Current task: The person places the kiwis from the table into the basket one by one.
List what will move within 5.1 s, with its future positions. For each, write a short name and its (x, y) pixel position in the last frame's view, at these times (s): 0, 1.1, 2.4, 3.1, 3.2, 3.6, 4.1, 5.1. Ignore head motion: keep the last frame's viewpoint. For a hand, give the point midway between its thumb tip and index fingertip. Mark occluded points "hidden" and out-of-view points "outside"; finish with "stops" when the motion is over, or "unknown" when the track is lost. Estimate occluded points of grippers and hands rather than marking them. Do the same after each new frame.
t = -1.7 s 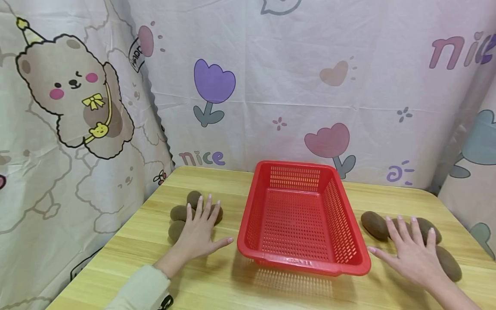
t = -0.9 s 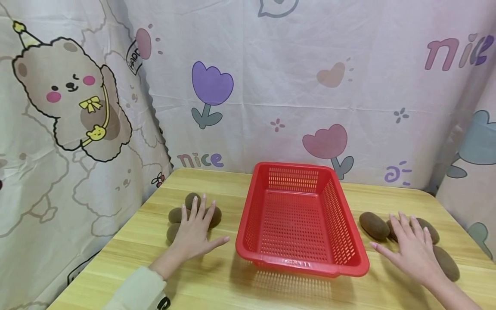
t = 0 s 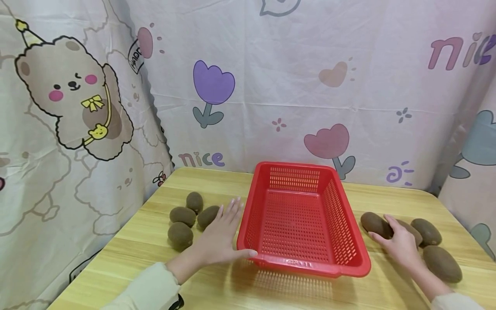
brown kiwi: (375, 226) (371, 225) (365, 199) (322, 202) (314, 207) (285, 224) (276, 238) (279, 243)
right hand: (376, 226) (372, 227) (367, 202) (320, 204) (311, 209) (281, 226) (272, 241) (312, 203)

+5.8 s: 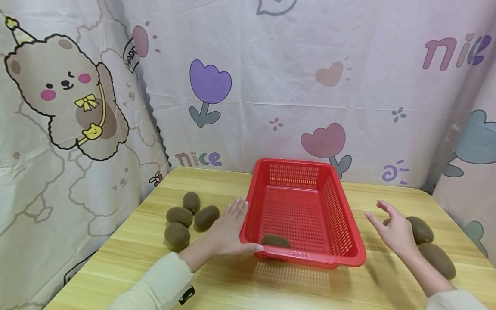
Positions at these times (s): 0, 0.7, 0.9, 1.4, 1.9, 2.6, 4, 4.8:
brown kiwi: (395, 230) (397, 231) (397, 231) (396, 231) (393, 229) (385, 211) (318, 207) (303, 238)
right hand: (371, 208) (392, 221) (394, 224) (395, 228) (394, 226) (385, 210) (313, 206) (295, 237)

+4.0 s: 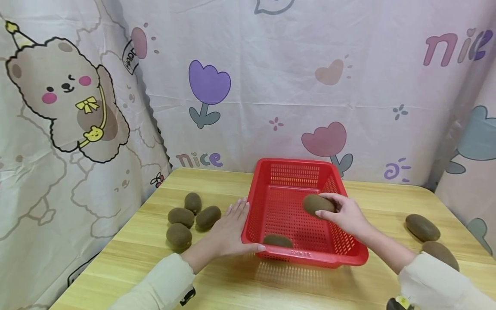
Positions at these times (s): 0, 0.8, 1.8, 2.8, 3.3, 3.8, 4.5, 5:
brown kiwi: (319, 206) (305, 237) (310, 245) stops
brown kiwi: (440, 257) (440, 257) (440, 257) (440, 257) (439, 257) (437, 257) (439, 258) (432, 249)
right hand: (314, 205) (297, 236) (348, 203) (392, 224) (412, 231) (431, 242) (442, 254) (435, 243)

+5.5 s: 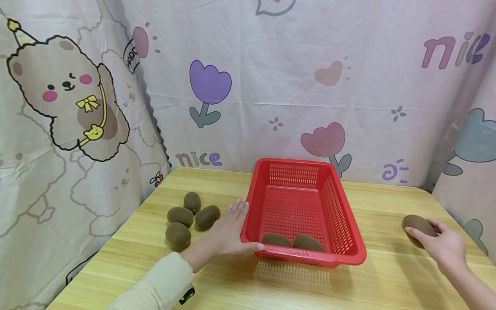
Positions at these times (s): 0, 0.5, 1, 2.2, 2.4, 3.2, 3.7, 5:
brown kiwi: (420, 232) (401, 212) (380, 202) (313, 215) (310, 219) (310, 228) stops
right hand: (421, 224) (399, 206) (376, 197) (305, 218) (302, 222) (310, 212) (343, 200) (405, 216)

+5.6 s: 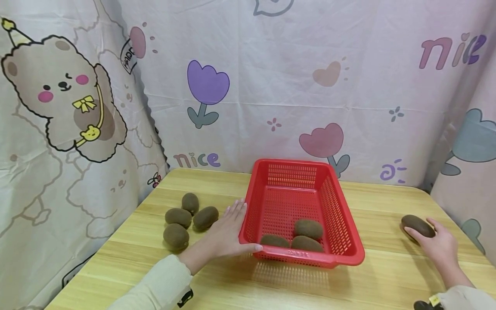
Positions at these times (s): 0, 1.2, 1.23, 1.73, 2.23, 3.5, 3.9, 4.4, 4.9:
brown kiwi: (418, 228) (412, 227) (411, 227) (406, 223) (395, 214) (350, 198) (325, 199) (309, 208) (306, 211)
right hand: (420, 222) (416, 226) (415, 225) (408, 222) (397, 214) (349, 200) (324, 201) (305, 210) (303, 210)

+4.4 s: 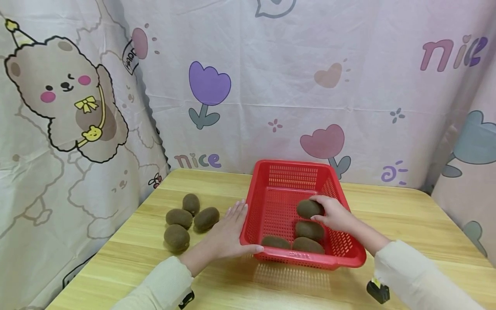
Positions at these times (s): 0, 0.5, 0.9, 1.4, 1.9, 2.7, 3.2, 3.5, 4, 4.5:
right hand: (306, 211) (304, 212) (311, 209) (329, 213) (336, 228) (340, 233) stops

